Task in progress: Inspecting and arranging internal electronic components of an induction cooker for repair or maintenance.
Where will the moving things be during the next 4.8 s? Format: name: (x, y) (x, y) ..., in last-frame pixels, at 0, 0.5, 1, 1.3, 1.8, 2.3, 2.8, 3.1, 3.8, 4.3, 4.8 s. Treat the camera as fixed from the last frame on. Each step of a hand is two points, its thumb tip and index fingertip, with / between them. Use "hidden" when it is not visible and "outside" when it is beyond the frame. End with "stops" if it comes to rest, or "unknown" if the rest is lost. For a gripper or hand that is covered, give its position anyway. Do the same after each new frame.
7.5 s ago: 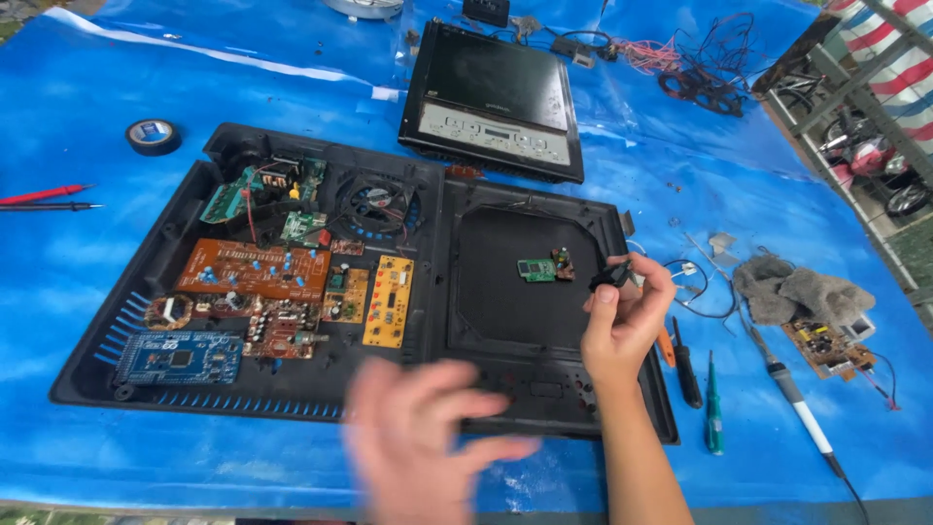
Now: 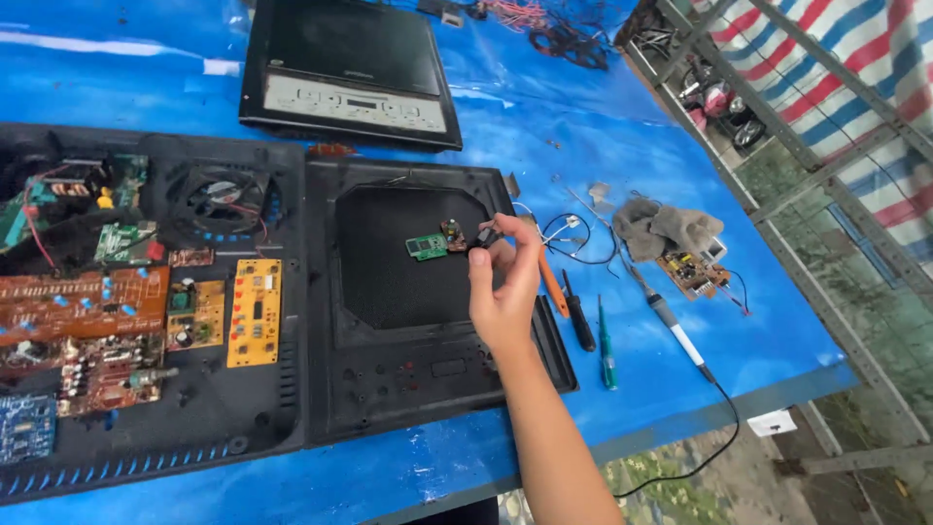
green circuit board with black block: (485, 236) (482, 249) (482, 243) (470, 245) (429, 263) (405, 269) (390, 278) (392, 279) (383, 290) (405, 276) (400, 297)
right hand: (486, 250)/(498, 222) (485, 261)/(497, 232) (478, 259)/(490, 228) (464, 261)/(477, 228) (451, 273)/(436, 235) (430, 277)/(416, 245) (405, 289)/(397, 266) (403, 289)/(396, 266) (394, 306)/(401, 283) (417, 282)/(424, 267) (396, 313)/(401, 273)

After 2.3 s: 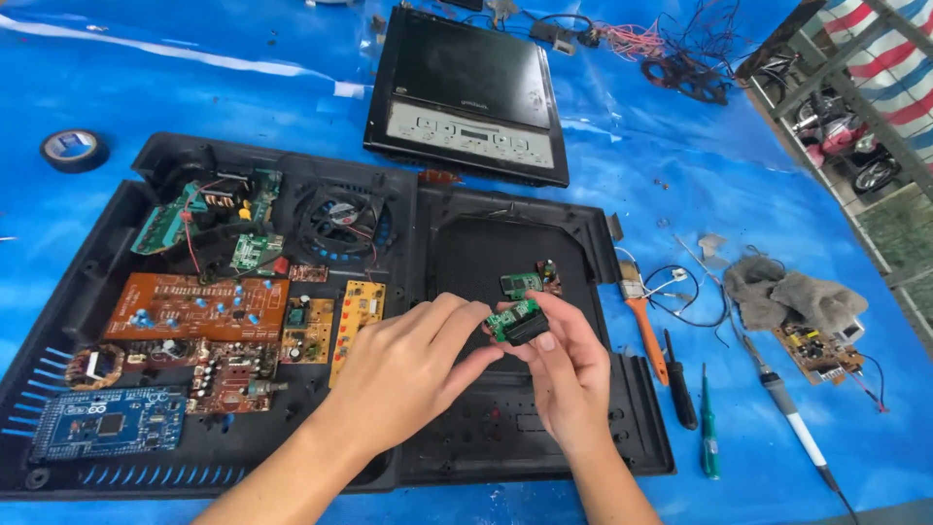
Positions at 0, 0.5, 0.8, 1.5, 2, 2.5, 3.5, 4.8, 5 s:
green circuit board with black block: (516, 322) (507, 327) (510, 328) (501, 338) (507, 315) (495, 334) (467, 346) stops
long yellow circuit board with red LEDs: (357, 321) (357, 321) (357, 321) (357, 321) (357, 321) (346, 338) (355, 343) (488, 302) (479, 304)
left hand: (498, 349)/(484, 316) (477, 338)/(483, 318) (482, 335)/(461, 335) (464, 326)/(444, 334) (318, 238)/(341, 228) (363, 378)/(368, 239) (369, 326)/(375, 305) (343, 265)/(354, 256) (317, 235)/(331, 237)
right hand: (543, 335)/(528, 295) (512, 341)/(504, 313) (510, 342)/(502, 313) (496, 356)/(505, 331) (515, 327)/(523, 310) (488, 354)/(495, 310) (477, 352)/(473, 320) (533, 313)/(526, 339) (517, 327)/(513, 314)

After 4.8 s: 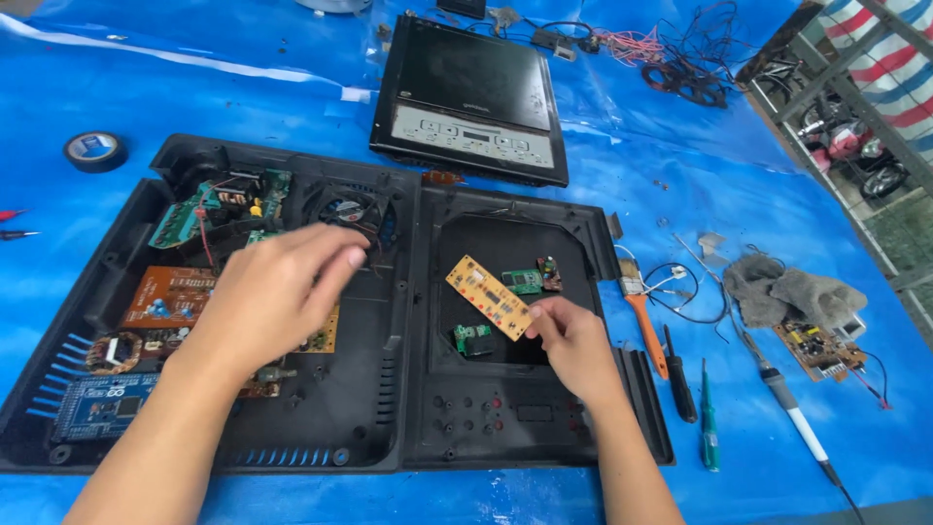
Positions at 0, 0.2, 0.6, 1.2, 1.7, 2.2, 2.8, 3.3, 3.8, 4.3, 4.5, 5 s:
long yellow circuit board with red LEDs: (491, 298) (483, 299) (496, 289) (454, 264) stops
left hand: (354, 257)/(363, 250) (329, 229)/(342, 231) (322, 225)/(332, 233) (326, 228)/(337, 233) (331, 233)/(340, 234) (335, 236)/(343, 238) stops
right hand: (535, 308)/(528, 334) (520, 321)/(516, 309) (529, 320)/(530, 302) (481, 299)/(487, 281) (448, 320)/(447, 293) (444, 320)/(446, 289) (444, 322)/(446, 288) (442, 325)/(445, 289) (444, 318)/(448, 284) (442, 323)/(446, 289) (440, 324)/(447, 287) (439, 326)/(448, 282)

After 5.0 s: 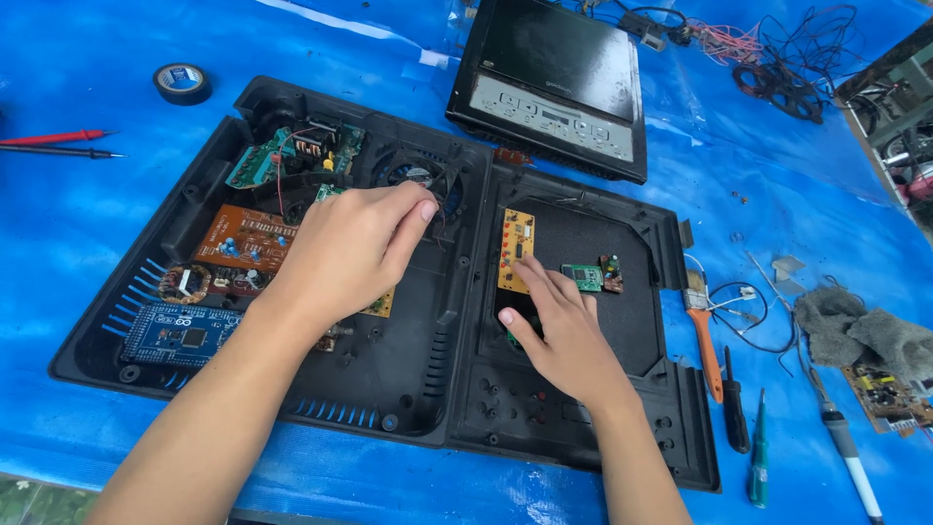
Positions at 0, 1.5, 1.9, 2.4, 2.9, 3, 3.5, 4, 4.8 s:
green circuit board with black block: (513, 340) (513, 340) (513, 340) (513, 340) (513, 340) (513, 340) (520, 326) (562, 342) (562, 342)
small tan circuit board with transformer: (380, 305) (430, 250) (476, 299) (595, 316) (562, 305) (560, 304) (579, 305) (599, 307) (517, 312)
left hand: (426, 204)/(429, 209) (413, 224)/(416, 224) (469, 267)/(468, 275) (467, 267)/(466, 263) (463, 258)/(463, 261) (462, 257)/(462, 260) (458, 256)/(457, 262) stops
right hand: (501, 312)/(513, 268) (528, 306)/(539, 251) (479, 342)/(488, 329) (634, 317)/(615, 327) (577, 314)/(586, 296) (573, 323)/(581, 300) (535, 341)/(530, 318) (605, 326)/(595, 312) (531, 329)/(521, 309)

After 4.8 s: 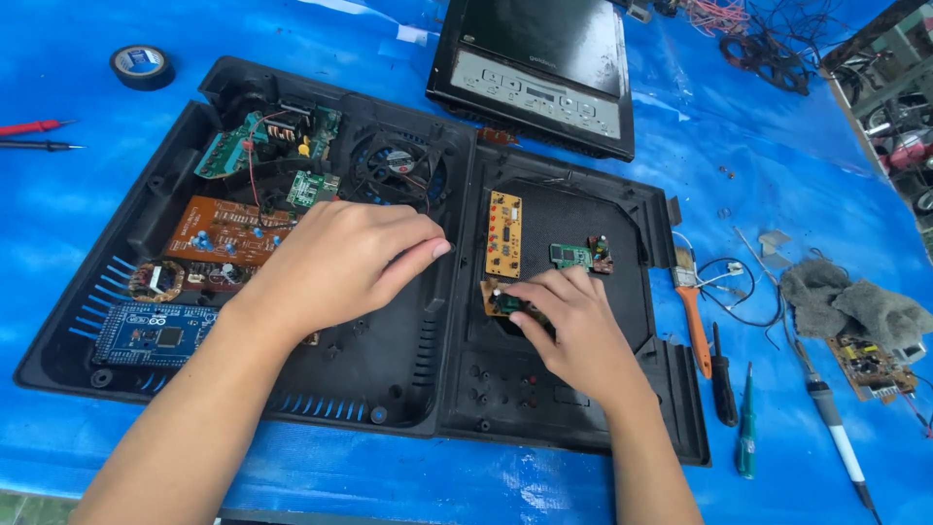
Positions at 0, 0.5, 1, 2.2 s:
right hand: (519, 315)/(509, 295) (515, 310)/(506, 289) (514, 304)/(504, 281) (530, 281)/(533, 236)

